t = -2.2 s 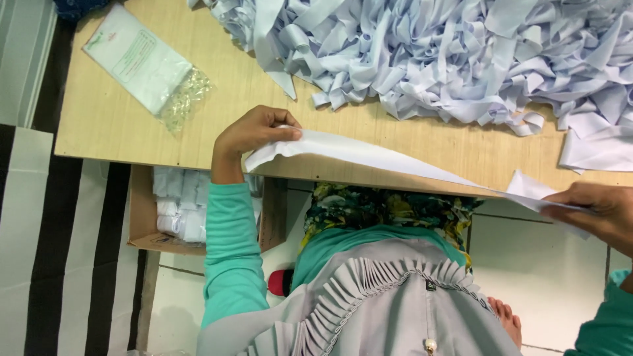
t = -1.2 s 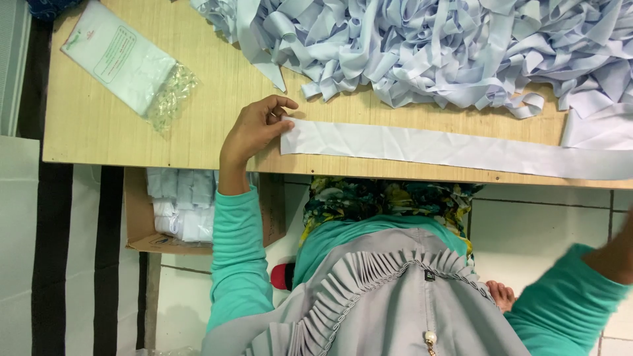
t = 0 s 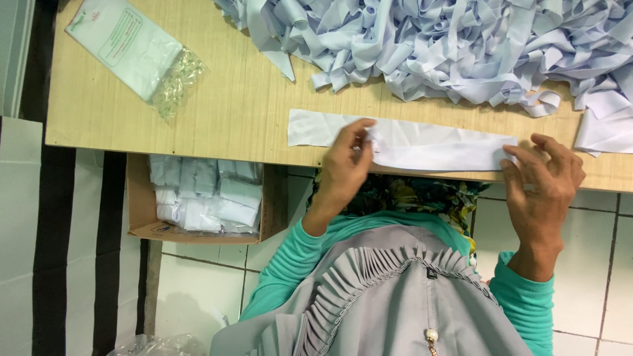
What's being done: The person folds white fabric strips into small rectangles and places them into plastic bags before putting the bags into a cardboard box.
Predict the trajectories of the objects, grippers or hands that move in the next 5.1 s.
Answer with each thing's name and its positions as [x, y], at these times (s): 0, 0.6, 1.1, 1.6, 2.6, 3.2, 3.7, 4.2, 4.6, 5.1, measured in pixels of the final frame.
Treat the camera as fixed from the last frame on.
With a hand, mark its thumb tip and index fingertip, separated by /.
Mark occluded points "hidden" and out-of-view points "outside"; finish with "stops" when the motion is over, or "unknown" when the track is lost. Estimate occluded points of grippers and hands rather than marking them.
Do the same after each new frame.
long white fabric strip: [410, 143] [392, 138] [391, 138] [390, 139] [382, 140] stops
left hand: [368, 146]/[370, 123] [311, 131]/[312, 115] [300, 139]/[296, 117] [297, 139]/[281, 113] [449, 57]/[462, 40] [487, 12]/outside [398, 2]/outside outside outside outside
right hand: [505, 160]/[509, 151] [472, 158]/[469, 155] [475, 159]/[473, 156] [473, 160]/[471, 158] [553, 25]/[558, 8] outside outside outside outside/[478, 1] [444, 26]/[437, 21]

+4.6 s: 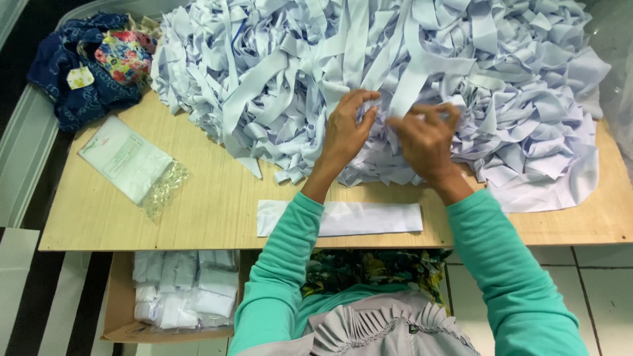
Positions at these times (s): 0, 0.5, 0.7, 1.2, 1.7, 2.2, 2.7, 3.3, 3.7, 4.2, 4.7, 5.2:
narrow white fabric strip: hidden hidden [337, 129] [351, 154] [350, 174] [340, 205] [325, 219] [327, 213] [330, 212] [330, 213] [328, 214] [322, 216]
left hand: [376, 108]/[379, 95] [336, 97]/[339, 82] [293, 85]/[296, 71] [337, 158]/[350, 137] [330, 186]/[337, 164] [290, 219]/[292, 214] [252, 221]/[249, 224] [255, 211]/[251, 214] [253, 212]/[246, 215] [251, 212]/[247, 214] [247, 217]/[244, 213] [222, 218]/[219, 209]
right hand: [396, 120]/[390, 122] [370, 138]/[365, 135] [380, 129]/[374, 122] [391, 135]/[378, 116] [377, 162]/[376, 157] [400, 203]/[399, 201] [403, 212]/[402, 208] [410, 206]/[407, 194] [414, 206]/[411, 195] [411, 209]/[410, 198] [414, 214]/[411, 198] [415, 214]/[412, 199]

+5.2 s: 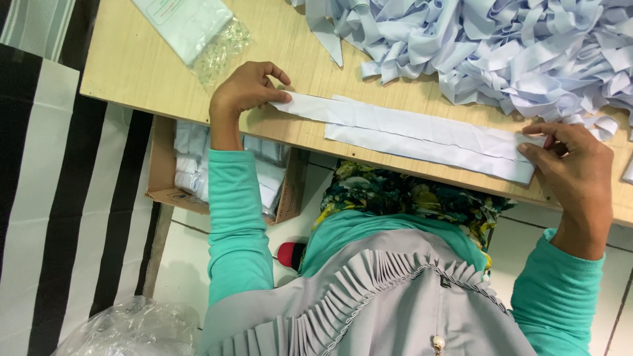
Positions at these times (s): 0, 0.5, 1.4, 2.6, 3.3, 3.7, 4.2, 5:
narrow white fabric strip: [410, 124] [415, 126] [434, 131] [450, 127] stops
left hand: [287, 98]/[285, 86] [307, 91]/[306, 73] [357, 116]/[355, 87] [598, 17]/outside outside outside outside outside
right hand: [523, 150]/[528, 131] [523, 151]/[529, 132] [523, 152]/[528, 131] outside outside outside unknown

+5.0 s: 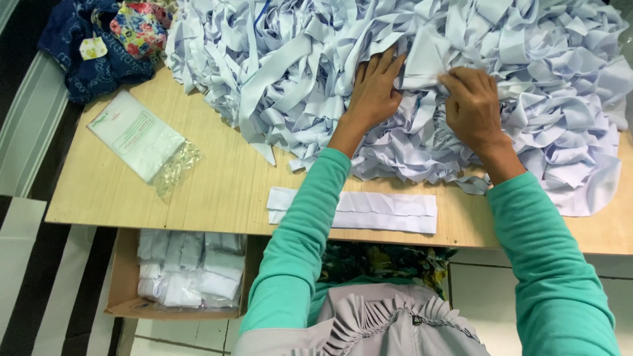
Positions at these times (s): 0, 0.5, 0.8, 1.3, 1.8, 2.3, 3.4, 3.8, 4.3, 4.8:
wide white fabric strip: [425, 61] [415, 65] [445, 88] [424, 185] [417, 243] [395, 261] [345, 211] stops
left hand: [393, 91]/[403, 52] [408, 92]/[393, 69] [415, 119]/[407, 114] [401, 219]/[395, 210] [361, 278]/[358, 272] [317, 265]/[314, 260] [275, 202]/[272, 193] [277, 208]/[273, 199] stops
right hand: [456, 88]/[442, 76] [430, 66]/[429, 68] [486, 83]/[482, 93] [453, 181]/[457, 165] [460, 215]/[501, 183] [459, 256]/[478, 231] [404, 204]/[398, 192] [403, 205]/[398, 193] [401, 208]/[399, 197] [402, 210]/[401, 198]

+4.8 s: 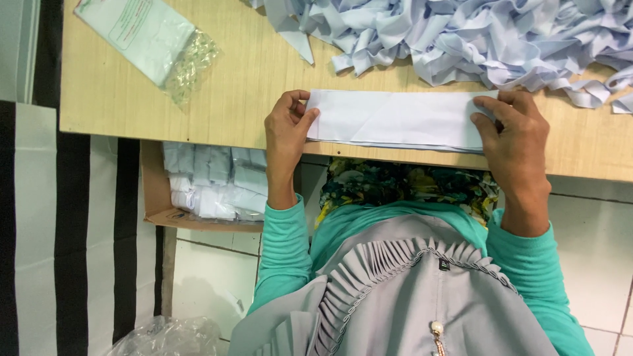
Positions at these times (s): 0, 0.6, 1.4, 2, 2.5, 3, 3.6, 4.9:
wide white fabric strip: [398, 118] [398, 118] [403, 115] [395, 116] [394, 115] [393, 114] [390, 113] [381, 112]
left hand: [315, 110]/[309, 98] [313, 106]/[307, 94] [347, 108]/[345, 97] [467, 139]/[475, 126] [462, 140]/[471, 124] [452, 131]/[467, 119] [445, 118]/[465, 108] [430, 131]/[433, 101]
right hand: [476, 114]/[479, 99] [478, 116]/[481, 99] [538, 123]/[543, 118] [508, 126]/[523, 135] [484, 124]/[489, 120] [488, 128]/[489, 116] [462, 135]/[486, 140] [443, 143]/[438, 136]

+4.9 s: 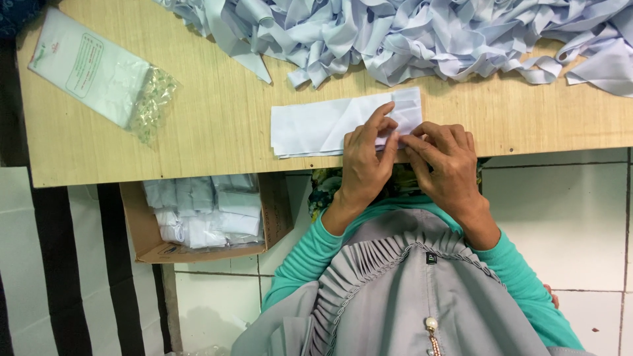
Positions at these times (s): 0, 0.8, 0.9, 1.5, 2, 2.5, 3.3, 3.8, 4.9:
wide white fabric strip: [344, 123] [335, 126] [332, 127] [327, 127] [327, 126] [327, 128] [326, 138] stops
left hand: [395, 133]/[391, 106] [380, 129]/[371, 90] [383, 125]/[364, 84] [368, 127]/[350, 86] [370, 127]/[365, 96] [383, 136]/[367, 111] [364, 168]/[347, 154] [361, 170]/[338, 157] [339, 173]/[325, 140]
right hand: [410, 143]/[404, 138] [396, 142]/[401, 133] [390, 146]/[392, 132] [405, 143]/[399, 134] [398, 123]/[390, 119] [393, 115]/[378, 115] [380, 146]/[366, 142] [360, 138]/[355, 131] [370, 153]/[349, 145]

